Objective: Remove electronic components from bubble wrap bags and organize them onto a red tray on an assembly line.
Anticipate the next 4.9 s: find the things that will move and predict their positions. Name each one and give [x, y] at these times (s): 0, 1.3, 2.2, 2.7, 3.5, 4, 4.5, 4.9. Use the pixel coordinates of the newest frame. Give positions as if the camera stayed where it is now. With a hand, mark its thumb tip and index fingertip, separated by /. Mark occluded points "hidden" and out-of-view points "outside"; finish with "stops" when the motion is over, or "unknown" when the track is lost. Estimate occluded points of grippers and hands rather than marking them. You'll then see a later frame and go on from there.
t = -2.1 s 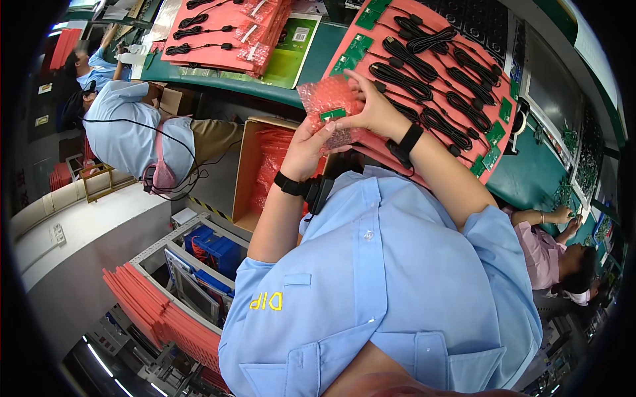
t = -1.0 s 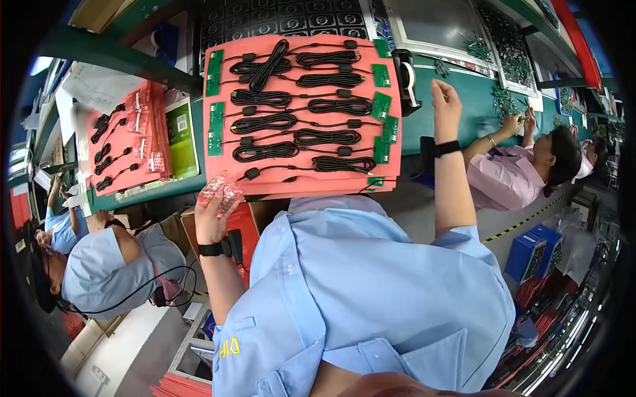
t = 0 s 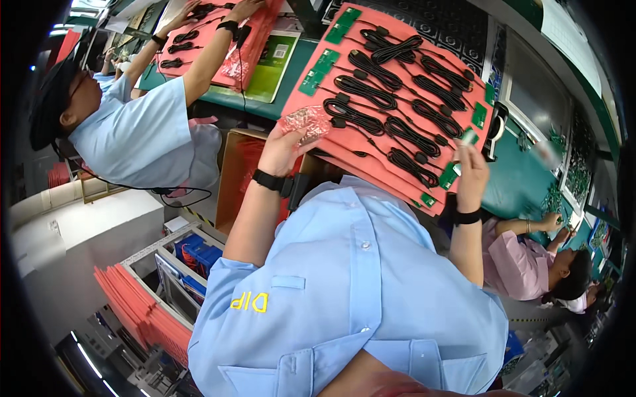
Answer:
green circuit board with black cable: [306, 124] [298, 136] [297, 114] [298, 106] hidden hidden hidden hidden
green circuit board with black cable: [311, 82] [311, 82] [311, 82] [311, 82] [295, 107] [293, 111] [290, 113] [295, 106]
pink bubble wrap bag: [305, 124] [297, 136] [296, 114] [296, 96] stops
pink bubble wrap bag: hidden hidden hidden hidden [290, 118] [291, 117] [288, 116] [290, 104]
strip of white tape: [465, 140] [297, 136] [298, 116] [298, 107] hidden hidden hidden hidden
left hand: [303, 130]/[306, 113] [301, 138]/[299, 127] [265, 166]/[261, 169] [233, 160]/[232, 157] [275, 116]/[285, 100] [277, 104]/[290, 97] [283, 108]/[291, 99] [282, 108]/[289, 95]
right hand: [462, 149]/[456, 143] [304, 143]/[290, 119] [300, 113]/[296, 97] [322, 85]/[328, 77] [309, 102]/[307, 98] [310, 110]/[308, 107] [306, 109]/[301, 102] [302, 113]/[305, 106]

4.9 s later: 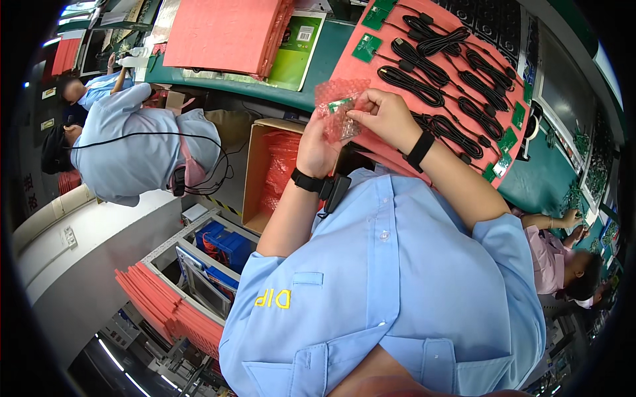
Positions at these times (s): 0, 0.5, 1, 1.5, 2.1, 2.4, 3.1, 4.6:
green circuit board with black cable: [341, 107] [341, 124] [353, 114] [349, 98] [344, 106] [356, 111] [343, 119] [324, 105]
pink bubble wrap bag: [341, 109] [342, 127] [355, 114] [352, 98] [348, 106] [357, 113] [341, 120] [332, 100]
strip of white tape: hidden hidden hidden hidden [516, 163] [481, 148] [348, 125] [341, 98]
left hand: [334, 115]/[339, 99] [334, 121]/[342, 104] [342, 108]/[348, 99] [347, 100]/[349, 89] [343, 109]/[346, 101] [354, 118]/[356, 105] [343, 133]/[347, 116] [277, 166]/[272, 165]
right hand: [354, 119]/[356, 110] [357, 125]/[346, 112] [374, 119]/[361, 111] [527, 141]/[521, 144] [515, 164]/[514, 164] [482, 149]/[481, 131] [361, 134]/[343, 107] [319, 137]/[315, 122]

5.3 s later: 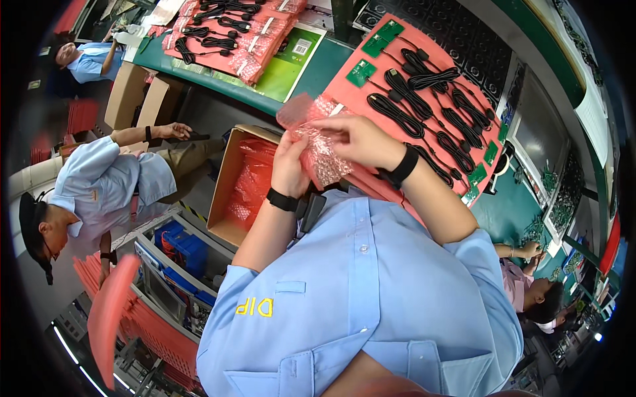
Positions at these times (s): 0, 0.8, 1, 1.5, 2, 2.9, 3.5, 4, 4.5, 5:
green circuit board with black cable: [361, 72] [343, 111] [343, 112] [343, 115] [347, 113] [339, 109] [346, 112] [351, 123] [347, 133] [345, 139]
pink bubble wrap bag: [314, 142] [343, 118] [344, 119] [345, 119] [351, 111] [352, 110] [362, 116] [354, 125] [347, 134] [344, 140]
strip of white tape: hidden hidden hidden hidden hidden hidden [484, 182] [469, 181] [352, 132] [355, 139]
left hand: [306, 137]/[308, 123] [327, 115]/[343, 105] [331, 117]/[345, 105] [343, 116]/[351, 106] [352, 121]/[360, 109] [349, 107]/[353, 100] [356, 115]/[358, 109] [355, 129]/[357, 120] [343, 141]/[350, 129] [341, 141]/[347, 128]
right hand: [331, 138]/[325, 123] [370, 118]/[371, 114] [371, 119]/[371, 114] [382, 129]/[380, 119] [373, 101]/[377, 94] [510, 182]/[511, 174] [491, 188]/[485, 185] [479, 193]/[474, 183] [367, 146]/[375, 110] [359, 158]/[348, 119]

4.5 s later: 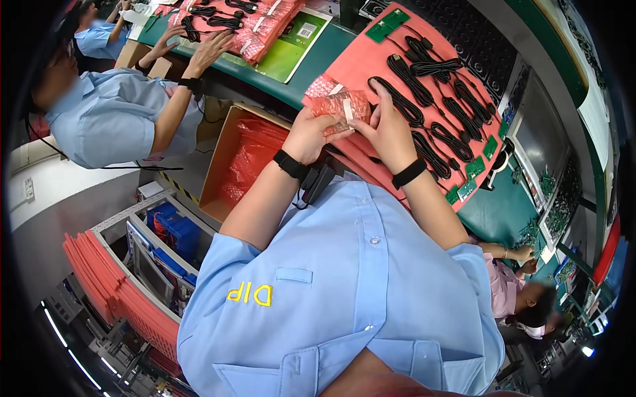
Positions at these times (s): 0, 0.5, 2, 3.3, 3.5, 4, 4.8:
green circuit board with black cable: [343, 111] [339, 117] [342, 88] hidden hidden hidden hidden
green circuit board with black cable: [379, 32] [379, 32] [376, 36] [359, 67] [365, 58] [367, 76] [355, 58]
pink bubble wrap bag: [342, 111] [339, 117] [341, 86] hidden hidden hidden hidden
pink bubble wrap bag: hidden hidden [247, 149] [359, 68] [367, 51] [374, 73] [369, 58]
strip of white tape: [348, 110] [350, 117] [345, 89] hidden hidden hidden hidden
left hand: [337, 115]/[345, 105] [335, 115]/[342, 104] [237, 140]/[235, 135] [355, 65]/[364, 57] [371, 59]/[379, 48] [368, 64]/[376, 54] [371, 56]/[372, 45]
right hand: [362, 122]/[372, 86] [353, 134]/[344, 94] [391, 44]/[397, 42] [386, 84]/[385, 72] [376, 78]/[379, 59] [386, 74]/[379, 62] [526, 160]/[522, 158]

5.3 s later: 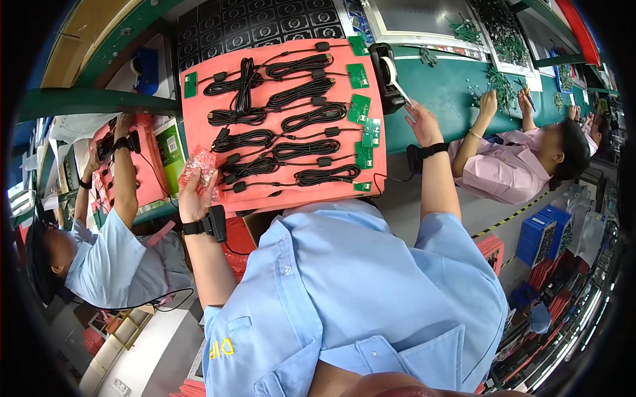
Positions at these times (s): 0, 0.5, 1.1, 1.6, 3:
green circuit board with black cable: [201, 171] [202, 170] [203, 183] [204, 187] [201, 197]
pink bubble wrap bag: [200, 171] [201, 170] [202, 183] [203, 188] [197, 198]
strip of white tape: [402, 95] [402, 103] [407, 115] [212, 196] [207, 191]
left hand: [196, 170]/[194, 161] [199, 170]/[198, 162] [199, 177]/[200, 169] [210, 193]/[206, 179] [194, 185]/[199, 180]
right hand: [414, 102]/[408, 101] [405, 106]/[404, 111] [406, 113]/[409, 116] [216, 197]/[220, 198] [217, 195]/[204, 193]

